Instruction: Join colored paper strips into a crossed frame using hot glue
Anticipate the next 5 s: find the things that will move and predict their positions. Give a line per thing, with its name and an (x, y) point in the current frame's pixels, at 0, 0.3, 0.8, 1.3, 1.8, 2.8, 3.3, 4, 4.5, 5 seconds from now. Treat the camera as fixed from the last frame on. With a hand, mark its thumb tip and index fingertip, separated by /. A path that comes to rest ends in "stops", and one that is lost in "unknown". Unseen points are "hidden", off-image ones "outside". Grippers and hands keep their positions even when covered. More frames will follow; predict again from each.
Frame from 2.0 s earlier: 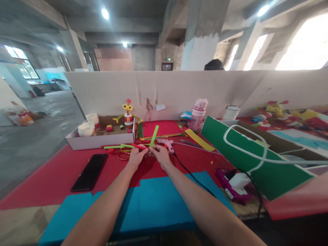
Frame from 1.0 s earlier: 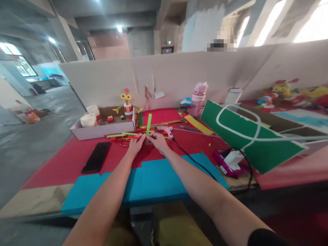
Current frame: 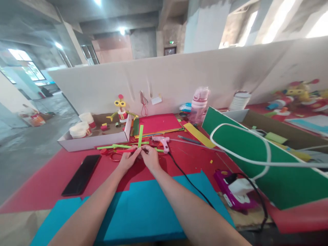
joined red and lime-green paper strips: (139, 146) (141, 147) (142, 147) (141, 148) (139, 149) (137, 152) (139, 149) stops

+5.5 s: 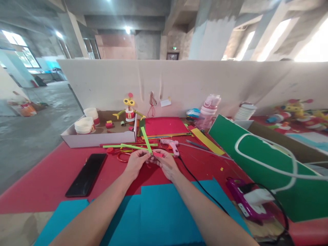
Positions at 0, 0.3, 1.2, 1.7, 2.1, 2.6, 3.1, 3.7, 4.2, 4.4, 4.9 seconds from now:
left hand: (151, 154)/(151, 156) (152, 155)/(151, 156) (152, 154)/(152, 154) (152, 153)/(151, 156) (145, 148)/(145, 153) (154, 153)/(152, 154) (151, 152)/(151, 155) (153, 155)/(151, 156) (155, 156)/(155, 154) (151, 154)/(150, 156) (147, 150)/(145, 154)

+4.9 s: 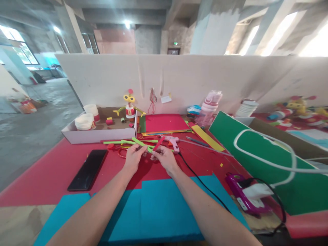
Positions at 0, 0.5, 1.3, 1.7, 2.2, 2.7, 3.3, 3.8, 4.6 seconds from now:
joined red and lime-green paper strips: (152, 150) (154, 147) (151, 148) (152, 148) (152, 147) (154, 147) (160, 145) (154, 148) (153, 150)
left hand: (148, 146)/(145, 150) (155, 151)/(154, 150) (152, 150)/(151, 152) (153, 151)/(153, 150) (152, 150)/(151, 149) (152, 148)/(151, 149) (141, 141)/(144, 144) (152, 148)/(151, 149) (152, 150)/(151, 151)
right hand: (151, 151)/(153, 151) (155, 148)/(156, 149) (154, 149)/(153, 149) (153, 149)/(154, 149) (153, 149)/(155, 149) (154, 148)/(154, 149) (159, 145)/(159, 146) (153, 150)/(153, 149) (154, 149)/(155, 149)

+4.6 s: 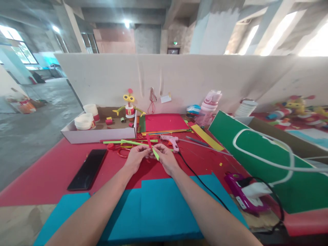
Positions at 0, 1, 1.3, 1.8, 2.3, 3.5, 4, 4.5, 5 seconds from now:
joined red and lime-green paper strips: (153, 149) (154, 148) (154, 148) (153, 147) (150, 149) (155, 155) (152, 156) (153, 153) (153, 157)
left hand: (152, 149)/(151, 151) (154, 149)/(151, 150) (154, 150)/(151, 151) (151, 148)/(149, 148) (152, 150)/(151, 150) (157, 155)/(155, 154) (156, 158)/(155, 157) (155, 157)/(154, 153) (156, 159)/(154, 156)
right hand: (153, 148)/(155, 149) (154, 148)/(154, 149) (155, 149)/(155, 150) (156, 146)/(157, 147) (153, 148)/(154, 148) (158, 153)/(157, 150) (156, 157)/(155, 152) (157, 153)/(155, 151) (155, 159)/(155, 154)

